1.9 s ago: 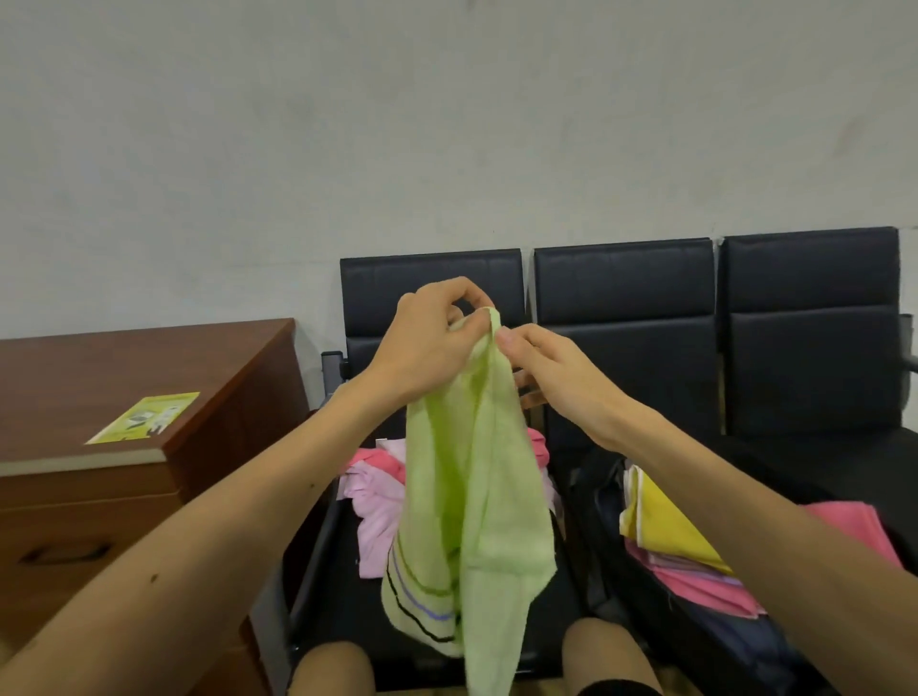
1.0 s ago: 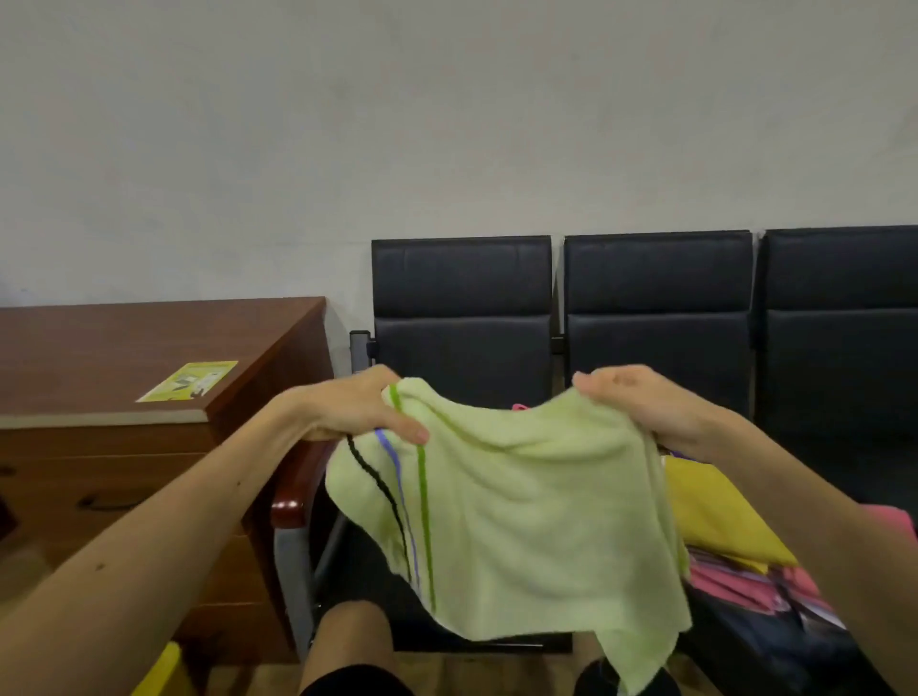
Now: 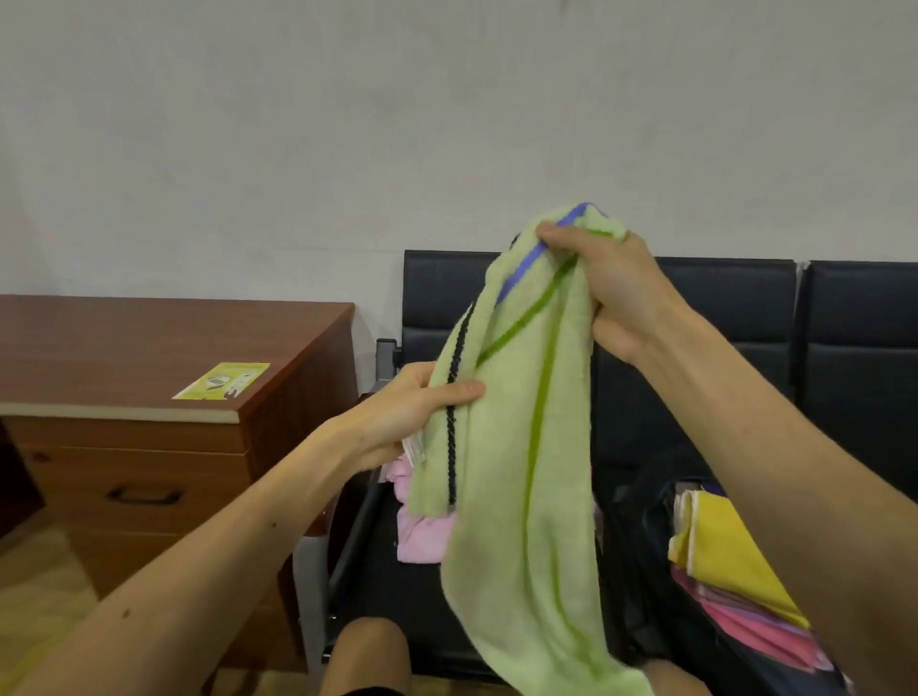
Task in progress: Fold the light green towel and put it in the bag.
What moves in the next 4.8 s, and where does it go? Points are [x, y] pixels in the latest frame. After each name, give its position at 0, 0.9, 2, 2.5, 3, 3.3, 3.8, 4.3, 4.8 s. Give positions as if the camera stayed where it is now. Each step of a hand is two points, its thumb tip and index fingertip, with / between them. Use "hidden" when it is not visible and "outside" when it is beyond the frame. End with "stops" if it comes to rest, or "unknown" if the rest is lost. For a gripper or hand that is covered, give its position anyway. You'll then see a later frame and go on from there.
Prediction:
light green striped towel: [524, 452] [537, 565] [538, 596] [527, 609] [526, 593] [523, 580] [533, 577] [526, 562] [542, 581]
left hand: [481, 392]/[492, 387] [437, 481]/[436, 472] [438, 523]/[445, 531] [512, 557]/[519, 556] [528, 550]/[538, 548] [546, 559]/[537, 547] [523, 535]/[543, 541] [464, 500]/[488, 507] [492, 494]/[510, 514]
right hand: [535, 228]/[532, 235] [674, 442]/[649, 442] [653, 548]/[640, 553] [549, 564]/[543, 576] [535, 568]/[525, 563] [534, 593]/[511, 564] [573, 572]/[589, 540] [579, 508]/[576, 501] [592, 506]/[576, 517]

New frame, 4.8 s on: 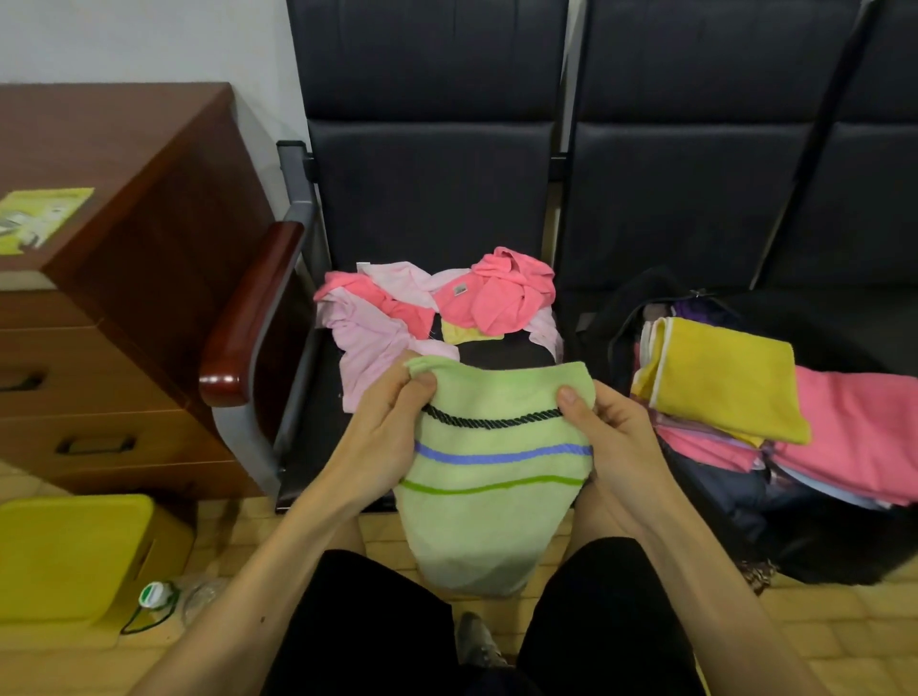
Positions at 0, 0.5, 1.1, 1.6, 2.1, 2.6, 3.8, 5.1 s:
light green striped towel: [492, 474] [459, 470] [508, 492] [528, 485] [470, 518] [469, 490] [461, 428] [423, 474]
left hand: [428, 370]/[451, 395] [428, 369]/[434, 371] [416, 416]/[458, 431] [486, 514]/[502, 516] [452, 416]/[473, 438] [440, 400]/[459, 413] [401, 359]/[391, 322] [407, 286]/[401, 301]
right hand: [562, 382]/[539, 389] [466, 549]/[456, 525] [563, 424]/[504, 413] [615, 387]/[573, 364] [499, 517]/[475, 499] [528, 435]/[499, 436] [545, 366]/[546, 328] [457, 535]/[438, 487]

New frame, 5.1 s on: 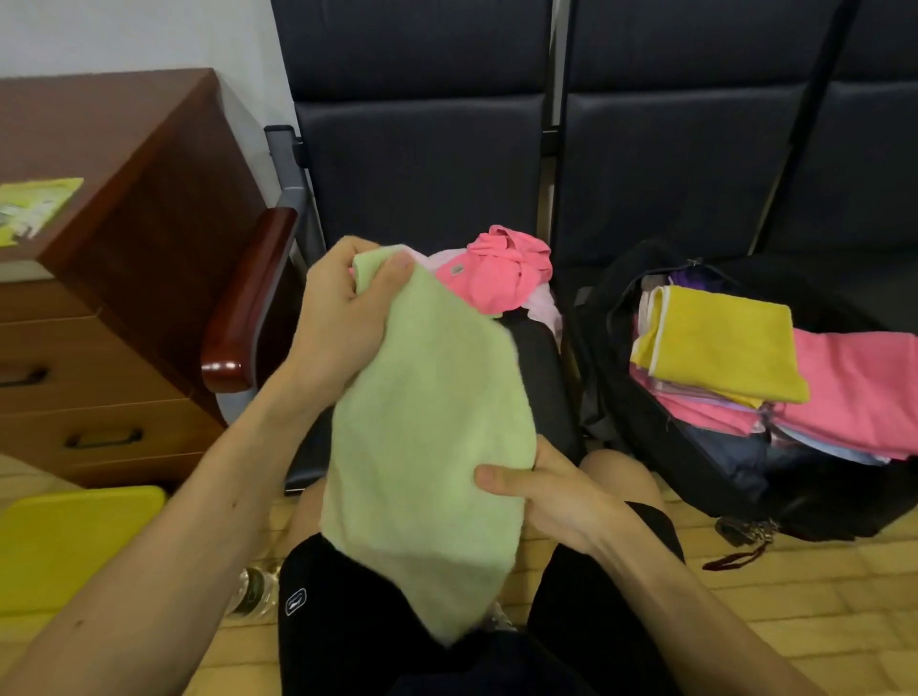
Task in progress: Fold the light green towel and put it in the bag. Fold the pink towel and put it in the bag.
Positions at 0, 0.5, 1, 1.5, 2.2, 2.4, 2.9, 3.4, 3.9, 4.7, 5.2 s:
light green striped towel: [427, 438] [485, 491] [500, 481] [482, 430] [511, 391] [516, 392] [534, 427] [604, 436] [729, 504] [838, 391] [839, 364]
left hand: [403, 255]/[398, 270] [389, 387]/[483, 407] [446, 439]/[465, 441] [461, 406]/[468, 386] [440, 313]/[448, 259] [437, 316]/[460, 271] [485, 333]/[511, 342] [510, 345]/[555, 376] [722, 479]/[714, 447] [817, 371]/[789, 351] [737, 300]/[727, 297]
right hand: [463, 493]/[443, 451] [489, 446]/[459, 418] [529, 470]/[517, 452] [531, 411]/[521, 389] [598, 318]/[591, 287] [611, 316]/[595, 307] [692, 354]/[574, 375] [694, 404]/[661, 371] [798, 498]/[774, 480] [887, 365]/[890, 364] [811, 328]/[820, 320]

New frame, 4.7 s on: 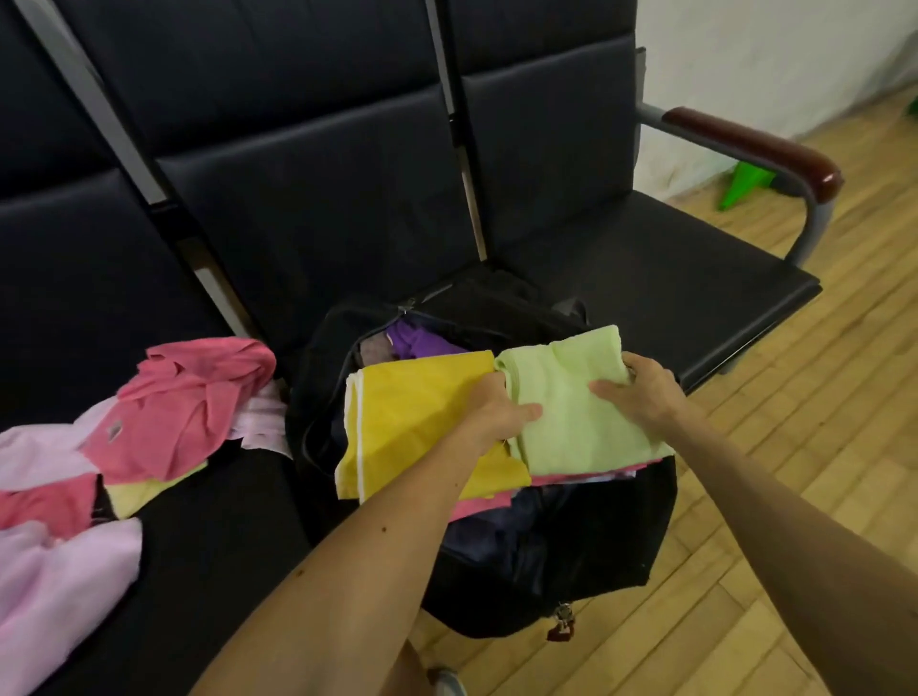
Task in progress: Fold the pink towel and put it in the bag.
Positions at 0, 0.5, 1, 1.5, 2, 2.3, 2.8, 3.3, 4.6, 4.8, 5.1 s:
light green striped towel: [577, 405] [577, 383] stops
light pink towel: [55, 596] [55, 596] [55, 596] [16, 616] outside outside outside hidden hidden hidden hidden
left hand: [542, 407]/[517, 386] [400, 397]/[390, 395] [17, 663]/[14, 673] [29, 558]/[49, 543] [42, 610]/[54, 600] outside outside unknown
right hand: [594, 377]/[600, 368] [487, 402]/[501, 378] [83, 633]/[93, 603] [101, 541]/[104, 517] [80, 584]/[76, 584] outside unknown

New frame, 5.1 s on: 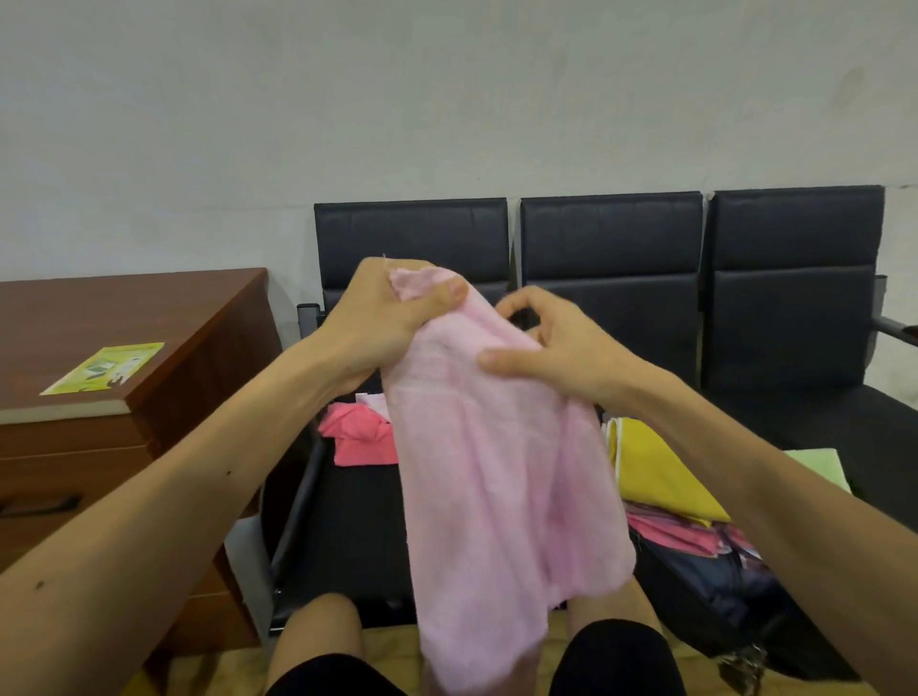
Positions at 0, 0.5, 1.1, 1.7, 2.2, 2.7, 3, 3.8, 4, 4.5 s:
light pink towel: [495, 481] [485, 511] [464, 555] [452, 577] [450, 587] [454, 592] [452, 576] [449, 515] [458, 517] [465, 491]
left hand: [460, 283]/[465, 297] [384, 373]/[390, 382] [351, 490]/[360, 503] [371, 531]/[380, 549] [453, 541]/[465, 556] [474, 581]/[474, 550] [446, 525]/[457, 530] [380, 454]/[400, 462] [395, 440]/[417, 448] [449, 412]/[458, 429]
right hand: [477, 354]/[490, 331] [569, 431]/[593, 419] [541, 487]/[569, 511] [514, 527]/[512, 549] [466, 539]/[460, 551] [469, 542]/[459, 553] [477, 524]/[481, 550] [479, 462]/[475, 467] [490, 445]/[485, 470] [477, 501]/[481, 490]

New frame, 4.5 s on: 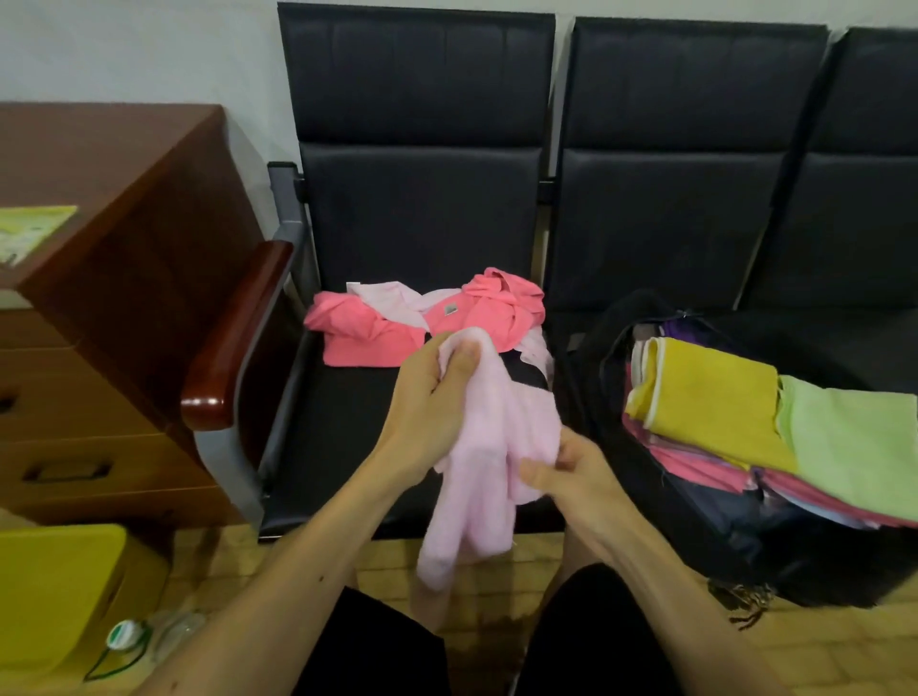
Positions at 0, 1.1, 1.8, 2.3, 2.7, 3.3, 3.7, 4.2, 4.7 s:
light pink towel: [488, 448] [535, 485] [453, 514] [471, 465] [480, 479] [485, 460] [487, 503] [512, 631] [550, 543]
left hand: [472, 342]/[484, 367] [444, 488]/[488, 495] [445, 392]/[455, 390] [391, 338]/[408, 332] [396, 355]/[407, 338] [412, 374]/[412, 333] [485, 421]/[443, 327] [484, 463]/[449, 396] [483, 533]/[465, 433]
right hand: [504, 464]/[504, 438] [591, 360]/[555, 364] [551, 408]/[517, 401] [581, 367]/[578, 411] [588, 382]/[602, 324] [608, 369]/[605, 359] [651, 392]/[658, 386] [551, 577]/[515, 499] [552, 504]/[563, 447]

